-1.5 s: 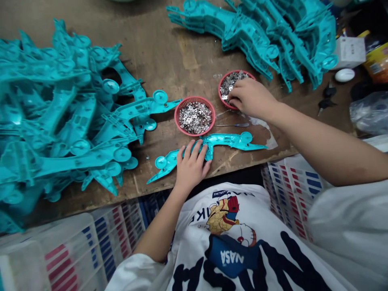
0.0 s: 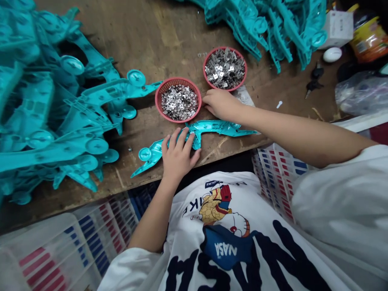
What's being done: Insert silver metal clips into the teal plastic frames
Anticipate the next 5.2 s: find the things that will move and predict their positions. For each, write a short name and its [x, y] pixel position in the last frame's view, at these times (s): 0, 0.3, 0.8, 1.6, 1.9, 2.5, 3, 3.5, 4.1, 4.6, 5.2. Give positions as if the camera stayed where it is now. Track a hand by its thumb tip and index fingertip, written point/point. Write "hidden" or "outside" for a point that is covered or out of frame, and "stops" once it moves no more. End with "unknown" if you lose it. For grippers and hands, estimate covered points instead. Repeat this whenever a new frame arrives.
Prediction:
teal plastic frame: [195, 133] [191, 134] stops
left hand: [198, 148]/[195, 135] [197, 147]/[193, 134] [191, 145]/[187, 133] [179, 107]/[180, 108] [182, 105]/[181, 108] [199, 134]/[201, 136] [195, 133]/[196, 135] [200, 133]/[192, 127] [204, 146]/[209, 138] [203, 145]/[208, 137] [201, 145]/[202, 132]
right hand: [208, 104]/[205, 107] [212, 104]/[208, 107] [215, 105]/[214, 107] [210, 120]/[206, 124] [215, 123]/[209, 125] [210, 124]/[207, 122] [210, 124]/[208, 129] [199, 134]/[194, 136] [207, 131]/[207, 135] [206, 131]/[206, 132] [216, 119]/[225, 119]

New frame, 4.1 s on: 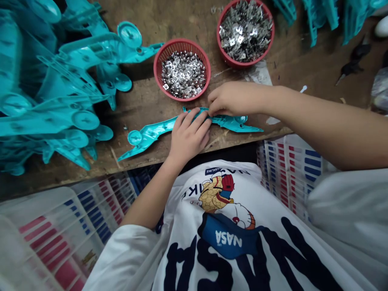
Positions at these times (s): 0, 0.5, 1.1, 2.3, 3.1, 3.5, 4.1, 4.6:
teal plastic frame: [192, 120] [192, 120] [192, 117] [193, 117] [193, 116] [193, 117] [186, 121] [181, 123]
small clear-handled screwdriver: hidden hidden [223, 100] hidden hidden [210, 120] [205, 128] [212, 80]
left hand: [207, 131]/[213, 123] [207, 131]/[213, 121] [203, 130]/[206, 115] [209, 126]/[208, 110] [207, 129]/[209, 111] [206, 129]/[210, 112] [197, 131]/[205, 121] [199, 131]/[205, 123]
right hand: [212, 114]/[212, 119] [211, 114]/[211, 116] [224, 101]/[234, 101] [230, 114]/[226, 120] [231, 99]/[230, 106] [214, 116]/[214, 114] [210, 118]/[210, 118] [213, 92]/[206, 93]

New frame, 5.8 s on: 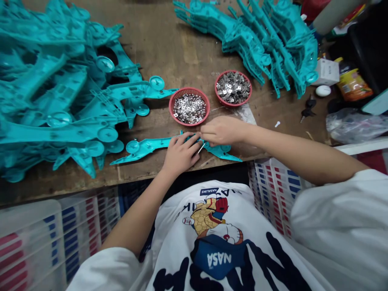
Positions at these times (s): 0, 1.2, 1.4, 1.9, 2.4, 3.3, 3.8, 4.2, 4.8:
teal plastic frame: [184, 142] [185, 142] [184, 141] [184, 141] [185, 146] [189, 150] stops
small clear-handled screwdriver: [202, 146] [205, 141] [204, 145] [210, 139] [216, 132] [208, 127] [202, 124] stops
left hand: [197, 151]/[203, 144] [197, 150]/[204, 143] [197, 150]/[204, 143] [197, 150]/[204, 143] [199, 152]/[201, 143] [205, 151]/[209, 149] [206, 151]/[210, 147] [208, 151]/[211, 148] [209, 152]/[212, 151]
right hand: [205, 140]/[205, 137] [210, 137]/[208, 134] [209, 144]/[208, 143] [206, 141]/[202, 143] [220, 129]/[213, 130] unknown

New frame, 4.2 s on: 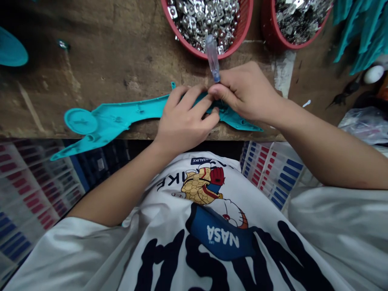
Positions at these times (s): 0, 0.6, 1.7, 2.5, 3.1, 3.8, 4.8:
teal plastic frame: [183, 108] [184, 107] [182, 106] [181, 102] [177, 115] [145, 118] [162, 111]
small clear-handled screwdriver: [214, 66] [217, 66] [246, 32] [250, 78] [252, 91] [271, 109] [271, 109]
left hand: [214, 116]/[217, 112] [215, 119]/[217, 117] [215, 119]/[214, 116] [206, 114]/[210, 102] [201, 133]/[199, 96] [162, 144]/[179, 122] [199, 49]/[201, 45]
right hand: [202, 89]/[216, 101] [206, 85]/[219, 99] [230, 56]/[225, 75] [231, 88]/[230, 83] [231, 80]/[223, 76] [250, 87]/[230, 84] [246, 72]/[228, 74]

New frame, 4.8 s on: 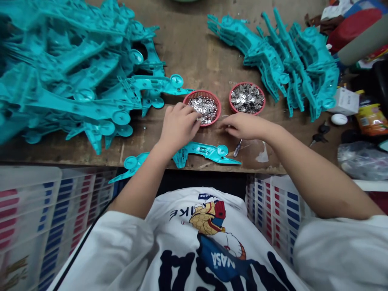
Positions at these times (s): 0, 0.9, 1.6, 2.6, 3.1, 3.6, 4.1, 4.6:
teal plastic frame: [180, 153] [180, 153] [180, 153] [185, 154] [185, 154] [188, 145] stops
left hand: [199, 123]/[201, 121] [199, 118]/[200, 119] [219, 110]/[209, 109] [202, 155]/[203, 144] [203, 156]/[203, 143] [207, 148]/[207, 136] stops
right hand: [227, 129]/[218, 131] [225, 133]/[219, 134] [213, 118]/[205, 113] [213, 142]/[209, 144] [213, 119]/[204, 110] [244, 104]/[241, 100] [253, 97]/[248, 93] [256, 96]/[248, 93]

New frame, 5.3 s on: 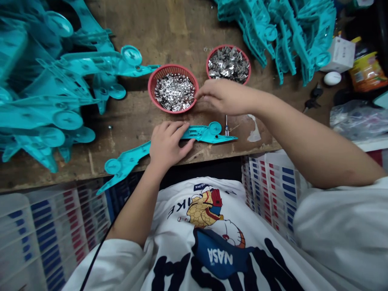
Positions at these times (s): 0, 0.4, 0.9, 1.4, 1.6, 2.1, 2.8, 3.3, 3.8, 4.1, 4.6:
right hand: [202, 100]/[193, 104] [198, 125]/[197, 125] [201, 121]/[193, 123] [191, 124]/[176, 125] [188, 123]/[174, 123] [190, 120]/[181, 122] [192, 127]/[193, 127] [191, 130]/[197, 129] [188, 127]/[192, 123] [191, 126]/[193, 123] [197, 125]/[191, 126]

